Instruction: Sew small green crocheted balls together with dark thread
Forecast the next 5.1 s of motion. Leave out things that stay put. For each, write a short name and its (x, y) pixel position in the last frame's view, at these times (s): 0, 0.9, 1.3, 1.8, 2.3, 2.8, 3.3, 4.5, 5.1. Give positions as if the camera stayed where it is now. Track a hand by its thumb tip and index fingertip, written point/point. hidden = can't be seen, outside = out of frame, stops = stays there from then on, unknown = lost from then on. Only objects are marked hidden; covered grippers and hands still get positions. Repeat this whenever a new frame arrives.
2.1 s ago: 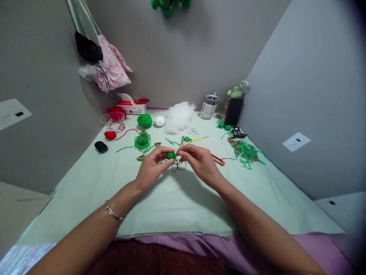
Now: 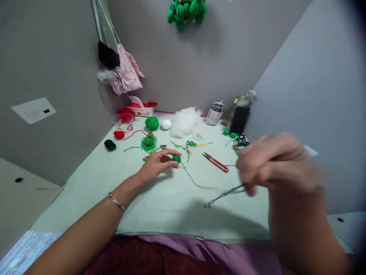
needle with dark thread: (220, 196) (189, 188) (190, 189) (188, 187) stops
right hand: (244, 166)/(235, 166) (185, 164)/(182, 168) (185, 165)/(182, 169) (181, 164)/(180, 167) (181, 163)/(178, 165) (181, 163)/(180, 167) (182, 164)/(179, 166) (182, 162)/(182, 167) (181, 161)/(182, 168)

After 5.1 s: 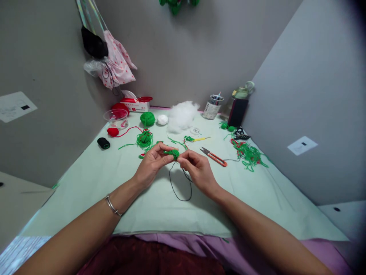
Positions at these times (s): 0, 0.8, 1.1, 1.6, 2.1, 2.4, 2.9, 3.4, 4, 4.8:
needle with dark thread: (184, 183) (185, 183) (185, 183) (185, 183) (187, 183) (185, 181) (202, 177) (223, 172) (186, 163) (186, 171)
left hand: (175, 156)/(172, 151) (175, 154)/(173, 151) (175, 154)/(173, 151) (174, 154)/(173, 151) (177, 157)/(175, 151) (179, 159)/(178, 152) (176, 161)/(177, 155) (174, 155)/(177, 151) (177, 161)/(178, 156) (176, 157)/(177, 149)

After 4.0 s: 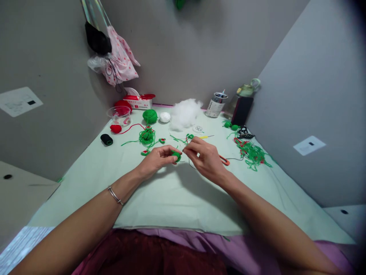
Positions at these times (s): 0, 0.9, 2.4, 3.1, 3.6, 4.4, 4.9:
small green crocheted ball: (177, 157) (176, 152) (181, 159) (182, 161) (178, 154) (156, 142) (169, 145)
needle with dark thread: (188, 160) (188, 168) (193, 168) (193, 169) (188, 170) (199, 173) (210, 176)
left hand: (179, 158)/(180, 154) (178, 155)/(180, 146) (182, 163)/(187, 155) (182, 165)/(189, 157) (181, 158)/(177, 150) (160, 146)/(157, 141) (172, 150)/(171, 142)
right hand: (186, 149)/(185, 157) (191, 152)/(188, 156) (189, 158)/(186, 159) (191, 160)/(187, 161) (185, 155)/(184, 156) unknown

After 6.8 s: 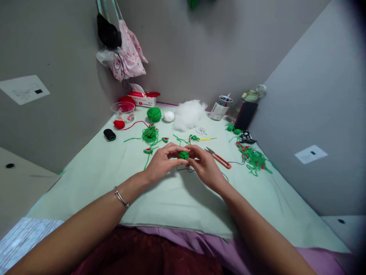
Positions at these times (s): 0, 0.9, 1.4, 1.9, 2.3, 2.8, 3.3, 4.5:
small green crocheted ball: (183, 156) (177, 152) (174, 151) (172, 153) (176, 156) stops
needle with dark thread: (188, 170) hidden hidden (202, 171) (204, 173) (203, 174) (204, 174) (207, 176)
orange thread snips: (219, 158) (219, 158) (219, 158) (219, 158) (219, 158) (219, 158) (219, 158) (195, 156)
left hand: (187, 161)/(189, 152) (179, 155)/(184, 151) (177, 147)/(180, 145) (179, 147)/(180, 154) (182, 150)/(182, 156) (181, 147)/(184, 157) (181, 158)/(186, 157) (182, 162)/(188, 145)

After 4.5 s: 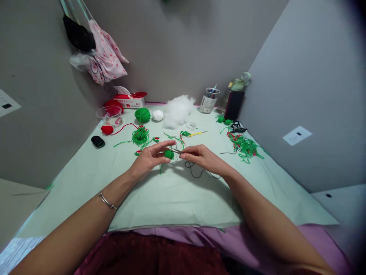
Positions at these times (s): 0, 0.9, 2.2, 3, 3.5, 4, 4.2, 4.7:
small green crocheted ball: (169, 154) (170, 159) (139, 151) stops
needle with dark thread: (197, 170) (200, 169) (201, 169) (196, 172) (205, 172) (197, 178) (195, 178) (191, 172)
orange thread snips: (181, 153) (212, 140) hidden (212, 142) stops
right hand: (181, 155)/(185, 163) (203, 144)/(202, 146) (209, 129)/(208, 130) (221, 122)/(222, 126) (233, 120)/(235, 124) (230, 119)/(226, 121) (230, 121)/(227, 123) (220, 122)/(221, 122)

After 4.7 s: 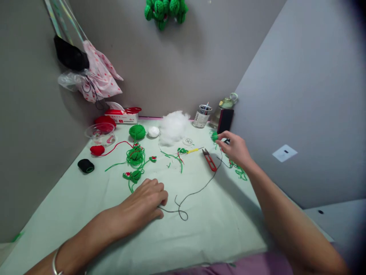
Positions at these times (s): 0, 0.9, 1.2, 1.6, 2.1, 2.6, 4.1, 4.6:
needle with dark thread: (192, 194) (188, 183) (178, 180) (177, 183) (177, 178) (181, 174) (177, 177) (174, 183)
small green crocheted ball: (225, 145) (187, 196) stops
left hand: (162, 210)/(162, 209) (176, 176)/(174, 184) (172, 169)/(174, 170) (174, 184)/(174, 188) (170, 175)/(162, 177) (175, 177)/(175, 170) (170, 176)/(162, 175) (169, 172)/(171, 173)
right hand: (216, 141)/(217, 141) (186, 166)/(186, 166) (177, 179)/(174, 181) (179, 178)/(176, 184) (179, 178)/(180, 184) (183, 174)/(183, 179) (181, 178)/(182, 185) (178, 185)/(174, 188)

